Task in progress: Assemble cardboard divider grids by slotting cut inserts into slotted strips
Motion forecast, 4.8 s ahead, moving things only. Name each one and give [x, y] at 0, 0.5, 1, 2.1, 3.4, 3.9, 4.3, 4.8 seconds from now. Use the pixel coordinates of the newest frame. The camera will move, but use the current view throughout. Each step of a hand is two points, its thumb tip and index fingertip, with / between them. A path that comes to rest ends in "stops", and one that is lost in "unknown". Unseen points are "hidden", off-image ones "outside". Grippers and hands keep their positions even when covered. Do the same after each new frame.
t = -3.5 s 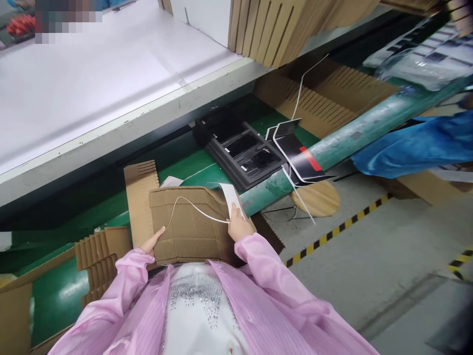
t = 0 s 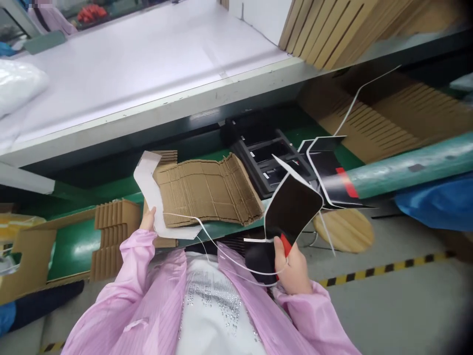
long stack of cardboard inserts: [207, 191] [207, 191] [207, 191] [207, 191] [187, 205] [173, 211] [171, 214] [170, 219]
black and white wrapper with straps: [290, 209] [229, 229] [286, 271] [369, 141] [257, 195] stops
right hand: [274, 238]/[271, 235] [238, 246]/[238, 250] [233, 279]/[229, 254] [318, 145]/[329, 142] [157, 235]/[154, 227] [170, 222]/[173, 214] [176, 232]/[180, 224] [183, 232]/[187, 225]

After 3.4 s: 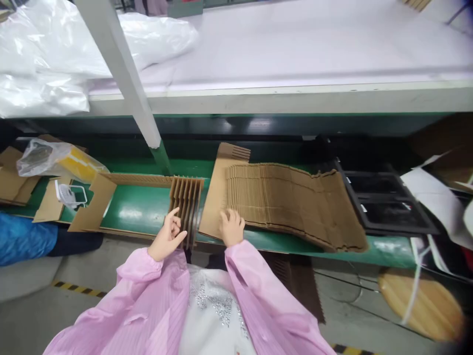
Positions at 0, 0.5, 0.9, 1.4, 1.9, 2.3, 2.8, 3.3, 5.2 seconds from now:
small pile of cardboard inserts: hidden hidden hidden hidden hidden hidden hidden [237, 199] [220, 200]
left hand: [183, 230]/[178, 209] [123, 218]/[125, 204] [130, 221]/[135, 208] [149, 223]/[155, 210] [153, 230]/[159, 219] [157, 234]/[165, 224] [162, 236]/[171, 229] [159, 234]/[168, 229] [140, 223]/[147, 219]
right hand: [224, 221]/[220, 212] [243, 213]/[246, 206] [246, 226]/[252, 219] [258, 229]/[264, 224] [237, 242]/[243, 233] [233, 242]/[250, 241] [244, 243]/[250, 235] [235, 228]/[245, 219] [262, 223]/[280, 221]

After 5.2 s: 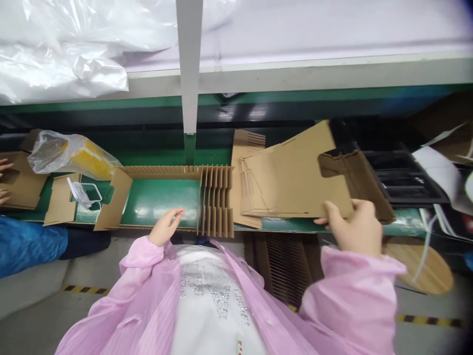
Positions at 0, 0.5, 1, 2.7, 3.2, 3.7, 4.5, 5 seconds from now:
notched cardboard insert: [299, 176] [218, 196] [205, 195] [193, 194] stops
left hand: [180, 216]/[185, 211] [181, 234]/[190, 226] [179, 230]/[191, 228] [177, 232]/[189, 227] [176, 233]/[187, 229] [173, 233]/[185, 230] [178, 230]/[186, 229] [172, 223]/[177, 218]
right hand: [322, 202]/[340, 198] [212, 247]/[235, 237] [197, 240]/[214, 232] [193, 211]/[197, 199] [192, 207]/[197, 200] [192, 209]/[196, 209] [188, 211]/[193, 211] [188, 213]/[192, 210]

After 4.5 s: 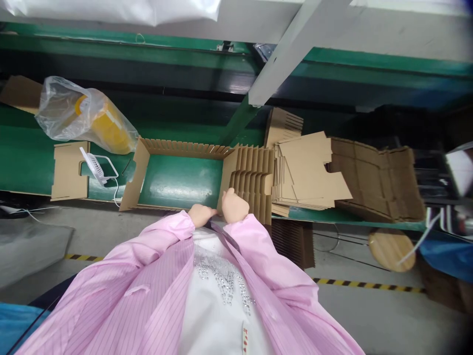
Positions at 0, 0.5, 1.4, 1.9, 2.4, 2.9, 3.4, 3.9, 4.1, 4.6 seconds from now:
handful of notched cardboard inserts: hidden hidden hidden [433, 144] [301, 170] [303, 165] [376, 154] [260, 168] [207, 158] [105, 165]
notched cardboard insert: hidden hidden hidden hidden hidden hidden hidden hidden [355, 152] [246, 186]
left hand: [210, 216]/[218, 214] [208, 209]/[211, 203] [132, 176]/[128, 169] [205, 186]/[212, 177] [290, 210]/[301, 207] [288, 208]/[294, 204] [299, 194]/[294, 179] [254, 198]/[246, 177] [208, 190]/[204, 172] [121, 194]/[117, 186]

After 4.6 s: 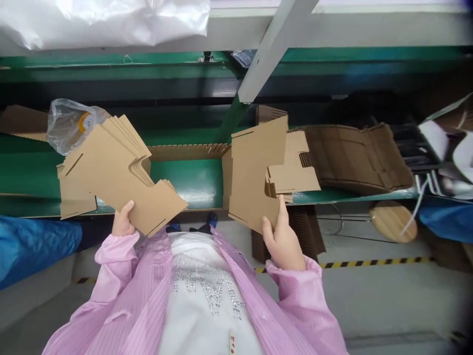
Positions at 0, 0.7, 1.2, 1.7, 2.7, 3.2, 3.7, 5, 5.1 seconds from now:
handful of notched cardboard inserts: [115, 175] [102, 172] [104, 172] [106, 176] [149, 180] [172, 189] [126, 175] [121, 177] [121, 177]
notched cardboard insert: [253, 173] [237, 172] [233, 173] [229, 175] [215, 179] [202, 184] stops
notched cardboard insert: hidden hidden hidden hidden hidden hidden [245, 169] [228, 174] [227, 174]
left hand: [133, 200]/[127, 193] [119, 200]/[116, 192] [120, 201]/[117, 192] [122, 203]/[118, 193] [151, 205]/[150, 193] [168, 208]/[168, 197] [134, 195]/[131, 188] [128, 198]/[126, 190] [129, 199]/[126, 190]
right hand: [263, 220]/[279, 198] [250, 210]/[262, 189] [246, 210]/[259, 187] [241, 212]/[251, 189] [228, 194]/[231, 183] [205, 206]/[208, 205] [261, 208]/[270, 202] [238, 204]/[245, 197] [237, 203]/[244, 196]

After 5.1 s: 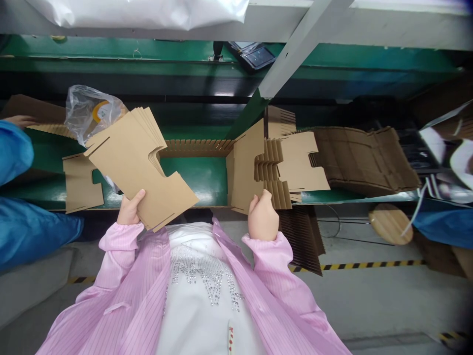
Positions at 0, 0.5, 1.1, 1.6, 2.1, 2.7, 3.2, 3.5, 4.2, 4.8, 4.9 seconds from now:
handful of notched cardboard inserts: [137, 168] [138, 169] [150, 170] [181, 181] [171, 180] [166, 180] [156, 178] [152, 167] [155, 170] [153, 173] [153, 173]
notched cardboard insert: [246, 168] [237, 171] [229, 173] [228, 172] [229, 175] [228, 179] [231, 172] [231, 172] [231, 172] hidden hidden
notched cardboard insert: hidden hidden hidden hidden hidden hidden [186, 168] [283, 163] [250, 166] [238, 169] [238, 169]
left hand: [145, 190]/[140, 182] [146, 191]/[141, 183] [155, 191]/[151, 183] [179, 198]/[176, 190] [169, 196]/[166, 186] [164, 197]/[162, 188] [170, 196]/[164, 185] [161, 186]/[155, 179] [161, 189]/[155, 181] [160, 193]/[155, 184] [160, 194]/[155, 185]
right hand: [255, 198]/[261, 191] [248, 198]/[254, 178] [236, 192]/[239, 179] [203, 208]/[205, 191] [235, 163]/[246, 152] [230, 159]/[241, 147] [207, 200]/[211, 190] [277, 201]/[307, 187] [256, 206]/[271, 189] [245, 204]/[256, 184] [245, 204]/[256, 184]

